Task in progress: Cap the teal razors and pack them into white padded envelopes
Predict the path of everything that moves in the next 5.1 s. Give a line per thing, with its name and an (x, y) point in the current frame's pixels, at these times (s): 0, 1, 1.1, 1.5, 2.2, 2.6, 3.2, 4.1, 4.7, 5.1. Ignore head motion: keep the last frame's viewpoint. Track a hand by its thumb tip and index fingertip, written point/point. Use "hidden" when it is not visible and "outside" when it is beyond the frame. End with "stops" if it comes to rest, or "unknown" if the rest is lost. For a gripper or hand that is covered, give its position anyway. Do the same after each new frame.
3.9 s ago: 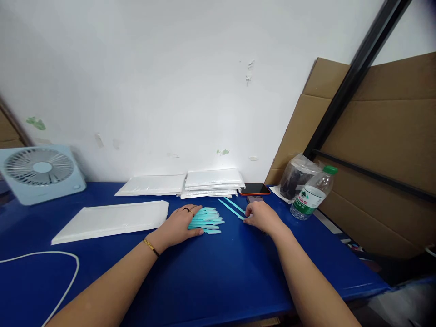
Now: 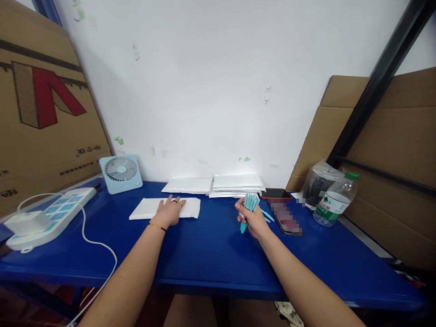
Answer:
bunch of teal razors: (249, 209) (272, 209) (273, 203) (263, 197) (242, 179) hidden hidden hidden hidden hidden
white padded envelope: (166, 208) (210, 211) (215, 211) (223, 209) (224, 200) (222, 205) (226, 251) (238, 230) (202, 189) (199, 175)
left hand: (176, 218)/(187, 201) (208, 219)/(217, 199) (211, 219)/(219, 199) (218, 219)/(222, 199) (234, 210)/(229, 188) (227, 212)/(231, 197) (215, 272)/(230, 255) (236, 265)/(244, 264) (213, 197)/(205, 193) (201, 182)/(198, 184)
right hand: (238, 204)/(239, 205) (266, 195)/(264, 198) (271, 189)/(269, 194) (262, 187)/(258, 191) (237, 165)/(229, 166) (243, 192)/(237, 179) (243, 298)/(240, 293) (250, 239)/(246, 236) (247, 221)/(243, 219) (255, 207)/(254, 208)

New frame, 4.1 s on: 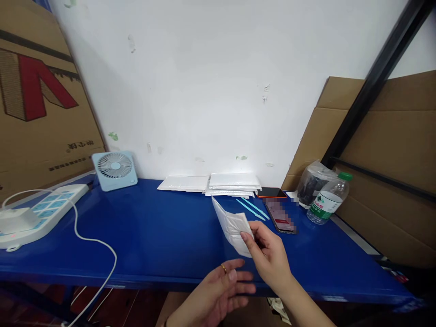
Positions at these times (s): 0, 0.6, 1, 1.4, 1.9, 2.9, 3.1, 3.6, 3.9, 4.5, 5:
white padded envelope: (233, 228) (195, 189) (191, 177) (190, 177) (187, 176) stops
white padded envelope: (234, 180) (234, 180) (234, 180) (234, 180) (234, 180) (236, 164) (232, 166) (210, 187) (214, 187) (191, 176) (179, 171)
pile of teal razors: hidden hidden hidden hidden hidden hidden hidden hidden hidden (240, 198) (228, 208)
left hand: (230, 263)/(238, 262) (209, 195)/(201, 192) (197, 180)/(195, 183) (194, 183)/(193, 182) (186, 183)/(186, 184) (186, 182)/(185, 182) (200, 180)/(205, 186) (197, 171)/(193, 165) (215, 170)/(204, 158) (185, 161)/(176, 153) (191, 171)/(184, 146)
right hand: (245, 237)/(241, 235) (242, 219)/(238, 217) (251, 206)/(250, 207) (226, 182)/(225, 187) unknown

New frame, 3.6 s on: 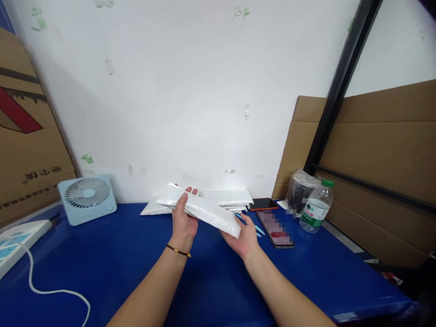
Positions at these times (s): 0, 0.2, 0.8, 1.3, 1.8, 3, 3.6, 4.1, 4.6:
white padded envelope: (201, 209) (205, 208) (178, 200) (163, 197) (141, 244) stops
pile of teal razors: hidden hidden (229, 227) (219, 239) (232, 262) stops
teal razor: hidden hidden hidden (219, 223) (219, 223) (228, 229) (218, 226) (221, 220) (221, 220)
clear plastic razor cap: hidden hidden hidden hidden hidden (237, 232) (243, 224) stops
left hand: (186, 193)/(180, 187) (205, 192)/(192, 179) (171, 185)/(161, 175) (179, 195)/(170, 168) (204, 254)/(207, 214) (218, 233)/(219, 229) (211, 227)/(211, 226) (217, 235)/(215, 236) (222, 240)/(218, 237)
right hand: (240, 213)/(230, 210) (233, 218)/(226, 217) (234, 216)/(237, 227) (229, 225)/(231, 236) (250, 220)/(250, 216) (240, 230)/(239, 226) (246, 223)/(247, 223) (242, 236)/(243, 236) (243, 243)/(244, 240)

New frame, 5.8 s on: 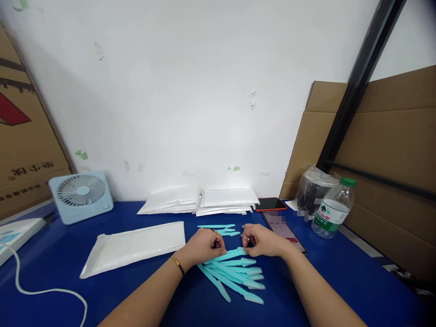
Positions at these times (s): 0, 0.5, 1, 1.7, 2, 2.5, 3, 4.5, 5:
left hand: (226, 252)/(223, 252) (223, 248)/(222, 249) (218, 236)/(217, 234) (216, 234)/(217, 233) (229, 254)/(225, 252) (220, 240)/(218, 237) (217, 237)/(215, 235) (227, 263)/(224, 258) (223, 251)/(220, 246)
right hand: (248, 252)/(247, 249) (243, 247)/(244, 245) (248, 240)/(248, 238) (248, 243)/(249, 241) (244, 259)/(246, 255) (247, 251)/(248, 244) (248, 237)/(251, 236) (251, 256)/(251, 250) (253, 233)/(252, 235)

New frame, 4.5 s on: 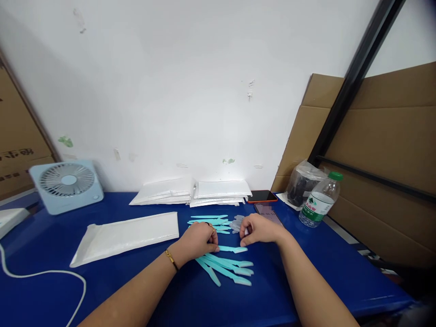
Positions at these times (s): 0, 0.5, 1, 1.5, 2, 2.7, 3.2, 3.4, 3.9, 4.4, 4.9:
teal razor: (207, 269) (207, 269) (207, 269) (207, 269) (207, 269) (207, 269) (207, 269) (207, 269) (207, 269) (207, 269) (218, 249)
teal razor: (228, 273) (228, 273) (228, 273) (228, 273) (228, 273) (228, 273) (228, 273) (228, 273) (226, 244) hidden hidden
teal razor: hidden hidden (227, 263) (227, 263) (227, 263) (226, 247) (219, 231) hidden hidden hidden hidden
left hand: (219, 251)/(216, 247) (215, 241)/(212, 236) (215, 237)/(209, 236) (218, 250)/(216, 243) (208, 226)/(204, 225) (217, 252)/(215, 248) (209, 226)/(205, 228) (209, 229)/(207, 226) (218, 246)/(216, 246) (213, 230)/(211, 226) (217, 258)/(214, 254)
right hand: (242, 245)/(242, 239) (244, 223)/(243, 225) (239, 239)/(241, 239) (242, 223)/(244, 224) (240, 228)/(243, 229) (244, 252)/(243, 243) (242, 227)/(242, 229) (244, 221)/(243, 223) (241, 237)/(241, 238) (242, 221)/(244, 222) (231, 252)/(234, 250)

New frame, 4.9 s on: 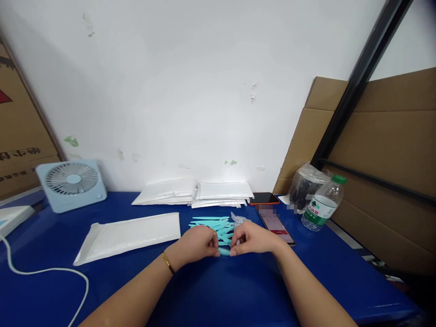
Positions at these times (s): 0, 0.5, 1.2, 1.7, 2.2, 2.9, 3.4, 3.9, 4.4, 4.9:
pile of teal razors: (218, 230) (222, 232) (226, 252) (220, 253) stops
left hand: (219, 259)/(216, 255) (223, 244)/(219, 240) (226, 243)/(226, 227) (207, 217)/(208, 220) (208, 216)/(209, 219) (207, 223)/(205, 224) (206, 224)/(205, 225) (214, 226)/(213, 223) (212, 234)/(212, 237) (209, 229)/(208, 231)
right hand: (233, 254)/(235, 251) (243, 221)/(243, 221) (236, 214)/(236, 217) (234, 218)/(234, 218) (228, 219)/(226, 220) (234, 223)/(234, 223) (232, 222)/(232, 222) (245, 211)/(243, 212) (241, 222)/(240, 221) (241, 221)/(239, 220)

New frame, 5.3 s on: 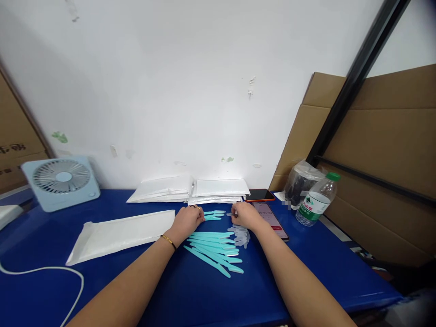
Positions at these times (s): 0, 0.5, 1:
right hand: (235, 216)/(233, 215) (234, 214)/(230, 214) (225, 216)/(222, 216)

